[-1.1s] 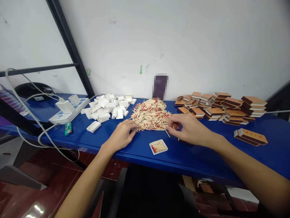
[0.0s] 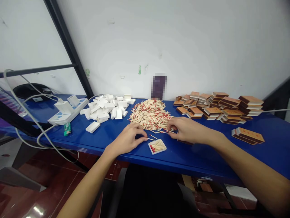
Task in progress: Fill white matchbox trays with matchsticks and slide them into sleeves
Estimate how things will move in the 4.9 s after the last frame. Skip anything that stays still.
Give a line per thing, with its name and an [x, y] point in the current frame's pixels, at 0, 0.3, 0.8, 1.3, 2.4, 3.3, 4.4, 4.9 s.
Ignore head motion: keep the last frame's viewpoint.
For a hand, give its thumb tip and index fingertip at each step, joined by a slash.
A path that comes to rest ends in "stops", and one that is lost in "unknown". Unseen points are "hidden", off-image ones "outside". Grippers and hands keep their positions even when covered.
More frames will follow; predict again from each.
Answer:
left hand: [148, 138]/[148, 139] [153, 137]/[156, 132] [159, 136]/[158, 133] [157, 132]/[157, 135] [162, 120]/[161, 124] [159, 156]/[158, 137] [155, 155]/[152, 145] [156, 150]/[152, 142]
right hand: [170, 133]/[170, 133] [170, 132]/[170, 134] [165, 135]/[165, 137] [162, 136]/[162, 138] [166, 118]/[164, 119] [166, 137]/[164, 139] [167, 141]/[166, 139] [164, 138]/[166, 138]

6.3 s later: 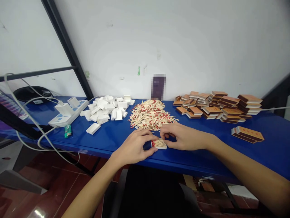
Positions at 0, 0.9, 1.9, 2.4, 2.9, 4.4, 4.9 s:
left hand: [158, 149]/[161, 140] [156, 146]/[160, 141] [156, 147]/[156, 146] [157, 148]/[155, 145] [156, 147]/[154, 141] [143, 137]/[150, 132] [143, 137]/[150, 133]
right hand: [165, 142]/[167, 143] [158, 140]/[160, 142] [158, 142]/[159, 143] [158, 140]/[157, 143] [166, 125]/[163, 128] [162, 131]/[163, 134] [164, 133]/[166, 135]

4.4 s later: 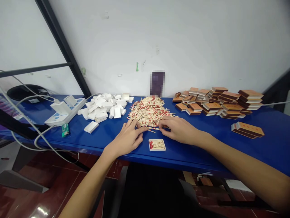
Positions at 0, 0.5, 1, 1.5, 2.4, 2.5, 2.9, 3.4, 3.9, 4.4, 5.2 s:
white matchbox tray with matches: [157, 145] [157, 145] [157, 145] [157, 145] [157, 145] [157, 145] [157, 145] [159, 146] [159, 146] [158, 143] [157, 139]
small bunch of red-tipped matchsticks: [152, 130] [151, 134] [151, 134] [150, 134] [155, 132] [158, 132] [158, 143] [158, 140] hidden hidden hidden
left hand: [142, 134]/[149, 129] [142, 135]/[149, 130] [143, 134]/[148, 129] [143, 132]/[144, 134] [149, 131]/[156, 128] [147, 131]/[157, 128] [145, 125]/[147, 125] [155, 143]/[156, 144] [158, 148]/[155, 146] [157, 148]/[155, 142] [154, 143]/[155, 134]
right hand: [161, 128]/[162, 131] [164, 130]/[165, 132] [157, 132]/[158, 135] [152, 135]/[155, 136] [166, 134]/[167, 134] [166, 133]/[167, 134] [162, 142]/[163, 144] [160, 142]/[159, 142] [161, 141]/[159, 143] [160, 139]/[161, 143] [159, 144]/[160, 139]

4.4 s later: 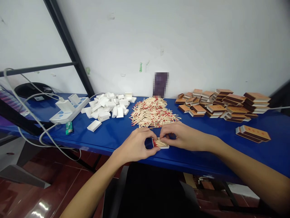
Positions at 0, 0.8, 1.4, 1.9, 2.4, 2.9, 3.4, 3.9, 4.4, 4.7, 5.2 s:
red-tipped matchstick: hidden hidden hidden hidden hidden [172, 128] [162, 131] [155, 140] hidden hidden hidden
red-tipped matchstick: hidden hidden [140, 130] [143, 134] [143, 135] [143, 135] [141, 136] [139, 137] [142, 134] [150, 127] [157, 136]
left hand: [159, 149]/[157, 142] [156, 144]/[157, 134] [139, 129]/[143, 129] [143, 132]/[145, 134] [144, 134]/[144, 137] [144, 133]/[143, 137] [141, 134]/[139, 137] [144, 139]/[142, 137] [143, 134]/[142, 138] [150, 126]/[151, 130] [143, 127]/[141, 133]
right hand: [162, 140]/[163, 143] [161, 145]/[162, 140] [164, 145]/[163, 141] [160, 148]/[158, 142] [172, 127]/[172, 128] [174, 128]/[175, 131] [166, 134]/[167, 136] [158, 141]/[159, 143] [158, 139]/[159, 142] [152, 134]/[150, 132] [158, 137]/[159, 140]

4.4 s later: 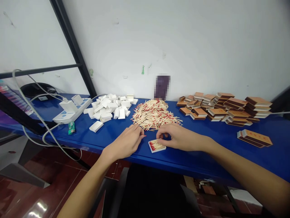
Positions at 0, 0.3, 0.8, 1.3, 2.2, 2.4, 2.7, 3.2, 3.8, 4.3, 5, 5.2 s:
red-tipped matchstick: [144, 136] [151, 128] [158, 138] hidden hidden hidden hidden hidden hidden hidden hidden hidden
left hand: [145, 135]/[143, 139] [151, 128]/[153, 132] [145, 129]/[142, 135] [146, 131]/[142, 133] [142, 122]/[140, 128] [143, 124]/[141, 128] [148, 127]/[148, 125] [148, 129]/[148, 129] [154, 143]/[155, 145] [162, 167]/[159, 163] [155, 136]/[156, 137] [145, 130]/[148, 130]
right hand: [159, 141]/[160, 144] [154, 136]/[152, 134] [159, 139]/[160, 142] [159, 149]/[157, 145] [156, 131]/[153, 132] [155, 130]/[155, 131] [159, 127]/[157, 129] [158, 139]/[158, 141] [159, 131]/[156, 132] [158, 131]/[157, 133] [165, 121]/[156, 116] [162, 129]/[160, 128]

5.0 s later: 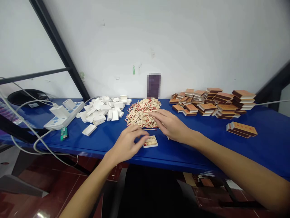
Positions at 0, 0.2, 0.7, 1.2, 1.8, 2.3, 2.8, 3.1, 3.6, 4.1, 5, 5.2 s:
left hand: [147, 136]/[148, 137] [137, 130]/[141, 131] [139, 134]/[139, 133] [139, 131]/[139, 134] [147, 146]/[147, 138] [147, 147]/[145, 141] [147, 147]/[145, 141] [147, 147]/[145, 143] [147, 147]/[146, 139] [147, 147]/[145, 139] [147, 148]/[149, 140] [147, 149]/[149, 141]
right hand: [156, 120]/[147, 116] [153, 128]/[151, 128] [150, 142]/[152, 143] [151, 139]/[150, 135] [151, 140]/[153, 143] [150, 142]/[151, 142] [150, 142]/[151, 143] [152, 141]/[151, 143] [152, 138]/[147, 142] [151, 141]/[147, 143] [168, 148]/[162, 139] [165, 149]/[160, 140]

